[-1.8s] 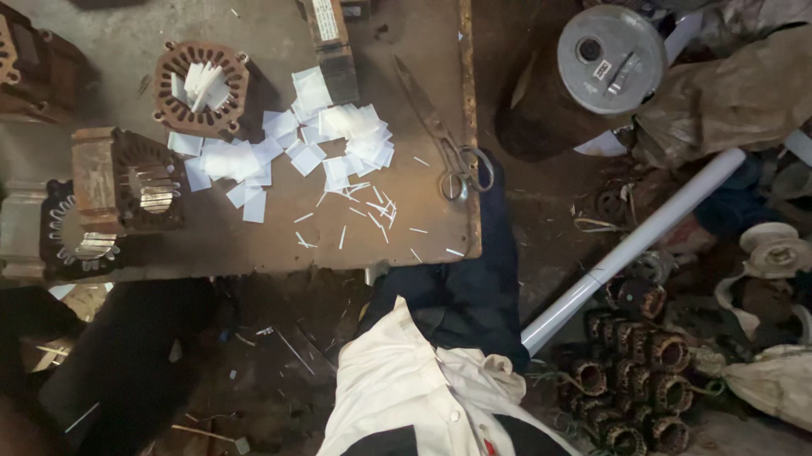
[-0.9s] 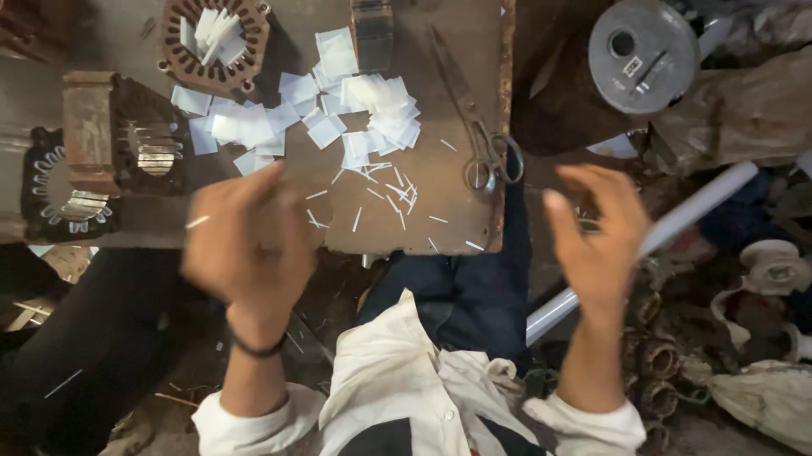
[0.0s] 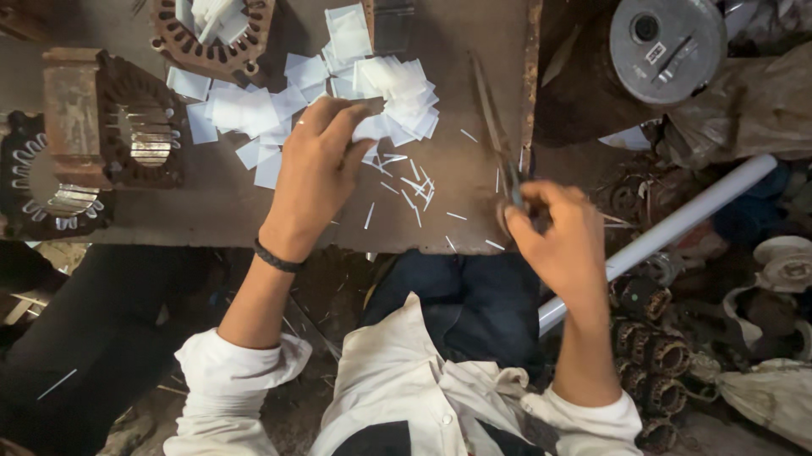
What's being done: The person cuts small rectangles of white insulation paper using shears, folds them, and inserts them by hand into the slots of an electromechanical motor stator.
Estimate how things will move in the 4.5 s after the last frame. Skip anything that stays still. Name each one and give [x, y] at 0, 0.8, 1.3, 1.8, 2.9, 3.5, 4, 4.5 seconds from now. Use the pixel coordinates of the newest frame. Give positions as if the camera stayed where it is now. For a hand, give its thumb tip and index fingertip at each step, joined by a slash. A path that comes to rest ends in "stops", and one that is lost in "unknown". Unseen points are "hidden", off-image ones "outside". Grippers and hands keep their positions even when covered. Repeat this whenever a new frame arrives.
large metal shears: [505, 158] [487, 234] [468, 253] [438, 260] [436, 255] [450, 247] [449, 253] [431, 258]
white insulation paper rectangle: [369, 128] [379, 157] [397, 157] [389, 161] [396, 171] [380, 157] stops
left hand: [370, 144]/[370, 109] [378, 155]/[378, 146] [387, 158]/[398, 141] [393, 162]/[394, 139] [407, 174]/[408, 153] [375, 152]/[379, 139] [393, 166]/[396, 147] [390, 165]/[389, 136]
right hand: [509, 210]/[524, 193] [462, 298]/[456, 284] [467, 333]/[454, 309] [450, 337]/[441, 324] [425, 322]/[439, 315] [432, 306]/[445, 310] [447, 328]/[445, 316] [437, 334]/[436, 322]

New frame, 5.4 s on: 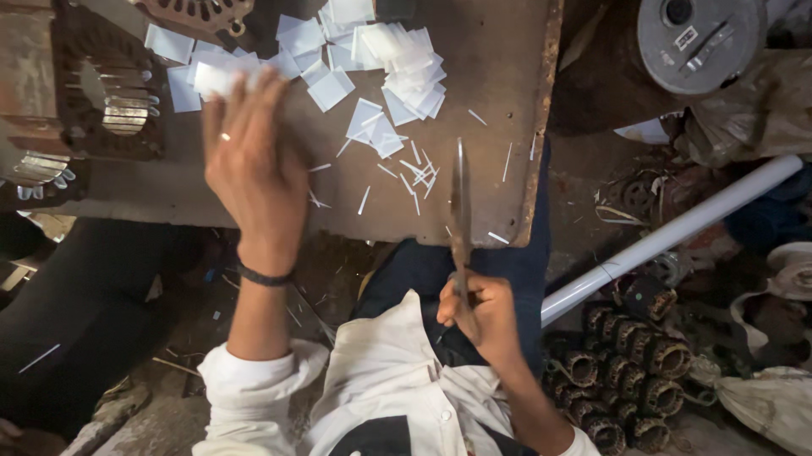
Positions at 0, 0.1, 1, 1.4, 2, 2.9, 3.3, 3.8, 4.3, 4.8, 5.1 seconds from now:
large metal shears: [461, 238] [465, 237] [471, 235] [448, 241] [436, 255] [446, 245] [437, 255] [439, 258] [435, 255] [472, 242] [471, 241]
white insulation paper rectangle: [386, 139] [386, 139] [378, 215] [387, 149] [400, 159] [379, 152] [377, 155] [405, 165] [387, 166] [294, 112] [294, 112]
white insulation paper rectangle: [363, 119] [363, 119] [363, 119] [363, 119] [363, 119] [363, 119] [363, 119] [363, 119] [363, 119] [369, 162] [365, 225]
left hand: [270, 118]/[282, 79] [286, 111]/[285, 79] [388, 212]/[387, 202] [378, 149]/[389, 128] [407, 162]/[409, 136] [377, 148]/[387, 133] [385, 156]/[386, 130] [414, 168]/[416, 140] [379, 172]/[385, 143] [415, 213]/[390, 163] [365, 263]/[382, 242]
right hand: [439, 295]/[446, 310] [444, 291]/[452, 306] [441, 294]/[452, 303] [441, 328]/[443, 310] [430, 329]/[435, 315] [427, 319]/[442, 309] [435, 335]/[437, 318] [441, 335]/[437, 319] [423, 311]/[436, 318] [445, 296]/[453, 307] [446, 299]/[456, 310]

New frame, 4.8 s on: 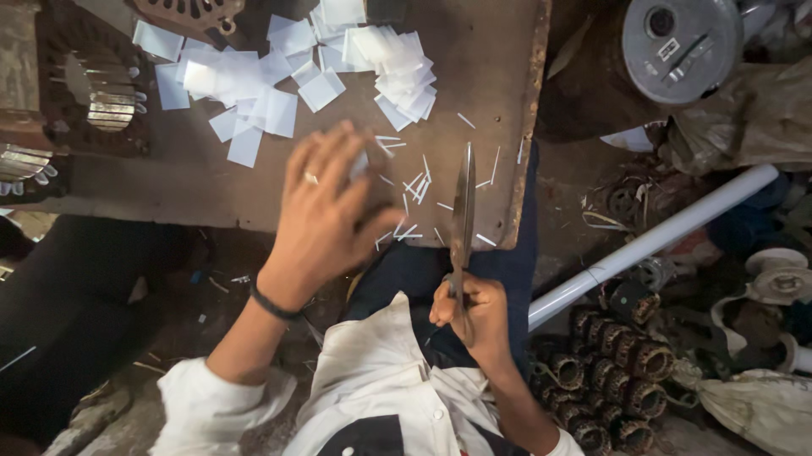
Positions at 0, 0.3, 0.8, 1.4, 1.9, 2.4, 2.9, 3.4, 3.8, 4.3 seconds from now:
large metal shears: [461, 243] [459, 242] [442, 241] [412, 256] [420, 256] [430, 248] [419, 254] [420, 257] [419, 254] [454, 240]
white insulation paper rectangle: [359, 162] [355, 224] [358, 156] [367, 155] [383, 176] [370, 157] [368, 154] [383, 166] [381, 172] hidden
left hand: [404, 214]/[380, 164] [354, 263]/[371, 242] [355, 153]/[360, 133] [372, 158]/[370, 126] [399, 176]/[400, 150] [361, 146]/[372, 137] [375, 156]/[377, 137] [389, 172]/[391, 146] [391, 172]/[393, 148] [321, 114]/[322, 97]
right hand: [434, 297]/[441, 308] [435, 300]/[444, 311] [428, 319]/[433, 305] [411, 332]/[418, 315] [404, 314]/[422, 317] [414, 319]/[429, 306] [416, 334]/[423, 316] [419, 334]/[417, 314] [405, 314]/[420, 315] [433, 294]/[439, 301]

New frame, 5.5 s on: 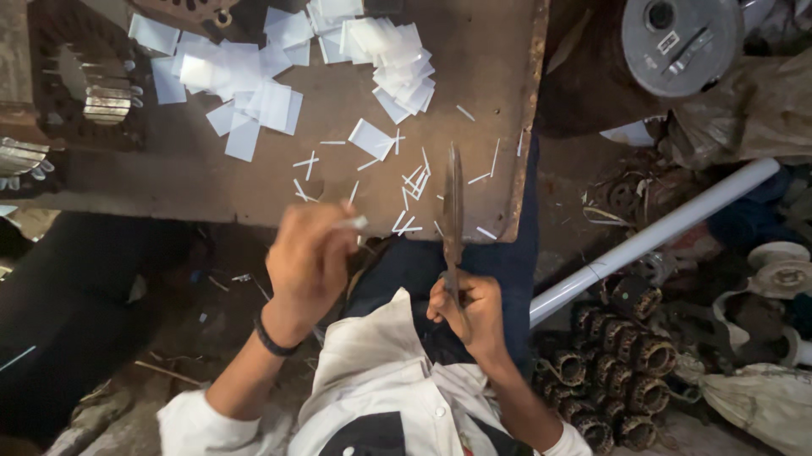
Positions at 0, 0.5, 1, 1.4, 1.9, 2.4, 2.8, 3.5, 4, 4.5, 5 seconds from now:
large metal shears: [453, 241] [424, 245] [420, 253] [424, 254] [436, 246] [424, 251] [426, 251] [455, 239] [468, 242] [450, 236] [434, 240]
white insulation paper rectangle: [355, 223] [361, 157] [376, 156] [385, 170] [375, 166] [372, 159] [389, 164] [307, 74] [312, 80] stops
white insulation paper rectangle: [372, 139] [372, 139] [372, 139] [372, 139] [372, 139] [372, 139] [372, 139] [372, 139] [399, 224] [365, 154] [383, 159]
left hand: [346, 228]/[352, 219] [366, 159]/[370, 139] [385, 159]/[384, 137] [399, 171]/[400, 147] [369, 155]/[371, 136] [378, 159]/[381, 136] [396, 167]/[398, 136] [354, 118]/[353, 80] [400, 249]/[399, 237] [365, 153]/[372, 135] [376, 154]/[386, 131]
right hand: [429, 290]/[435, 302] [415, 320]/[423, 309] [419, 334]/[423, 317] [415, 326]/[425, 317] [424, 321]/[433, 307] [425, 336]/[426, 318] [419, 329]/[425, 312] [429, 296]/[439, 307] [446, 310]/[445, 310] [432, 306]/[438, 304] [423, 319]/[430, 304]

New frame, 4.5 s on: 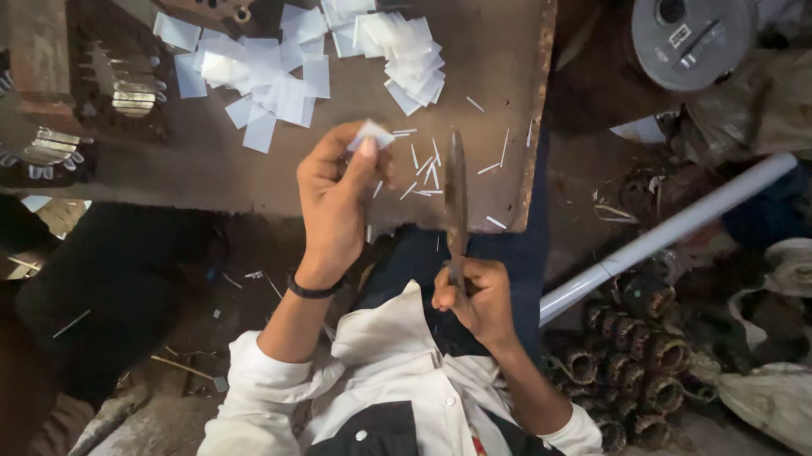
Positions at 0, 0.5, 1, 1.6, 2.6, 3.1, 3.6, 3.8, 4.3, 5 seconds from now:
large metal shears: [457, 228] [441, 231] [433, 241] [438, 235] [419, 242] [429, 243] [459, 232] [457, 234] stops
white insulation paper rectangle: [370, 138] [388, 144] [394, 145] [396, 151] [378, 136] [396, 155] hidden hidden hidden hidden
bunch of white paper rectangles: [239, 63] [239, 63] [239, 63] [239, 63] [239, 63] [239, 63] [239, 63] [239, 63] [265, 65] [259, 66]
left hand: [373, 144]/[379, 127] [383, 146]/[393, 124] [398, 148]/[400, 120] [392, 141]/[386, 129] [380, 147]/[378, 118] [408, 161]/[410, 138] [312, 95]/[309, 74] [309, 105]/[302, 88] [300, 98]/[278, 89] [260, 91]/[270, 61]
right hand: [439, 295]/[445, 296] [430, 308]/[437, 295] [431, 319]/[432, 304] [421, 294]/[436, 299] [423, 322]/[427, 308] [416, 301]/[427, 308] [438, 281]/[445, 296] [437, 284]/[443, 297] [432, 284]/[438, 296] [431, 282]/[436, 293]

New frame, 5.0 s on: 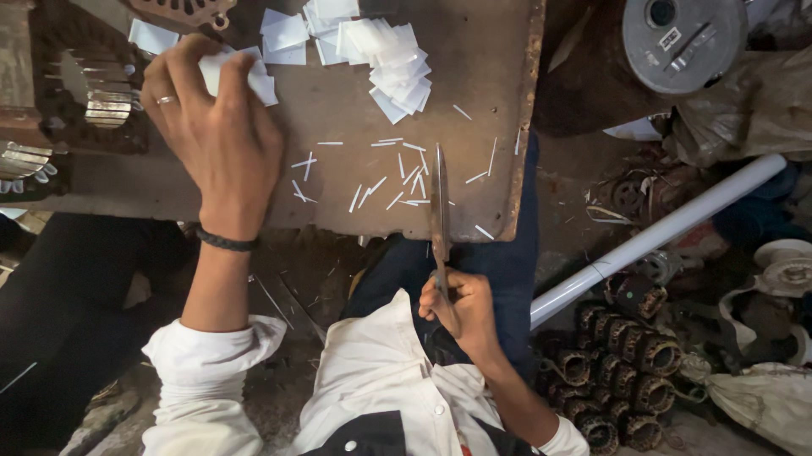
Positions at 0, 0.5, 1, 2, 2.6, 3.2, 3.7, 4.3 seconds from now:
large metal shears: [440, 238] [440, 239] [441, 241] [428, 244] [427, 247] [428, 240] [428, 244] [424, 247]
white insulation paper rectangle: [331, 49] [334, 64] [383, 171] [383, 150] [386, 150] [381, 157] [377, 153] [372, 145]
left hand: [242, 99]/[251, 68] [363, 124]/[344, 88] [388, 226]/[366, 182] [378, 153]/[386, 130] [392, 155]/[397, 129] [384, 146]/[385, 135] [367, 156]/[380, 130] [368, 144]/[379, 121]
right hand: [420, 290]/[426, 300] [422, 289]/[427, 299] [421, 290]/[427, 302] [417, 327]/[425, 312] [421, 325]/[424, 312] [404, 302]/[422, 307] [416, 319]/[426, 308] [418, 330]/[421, 312]

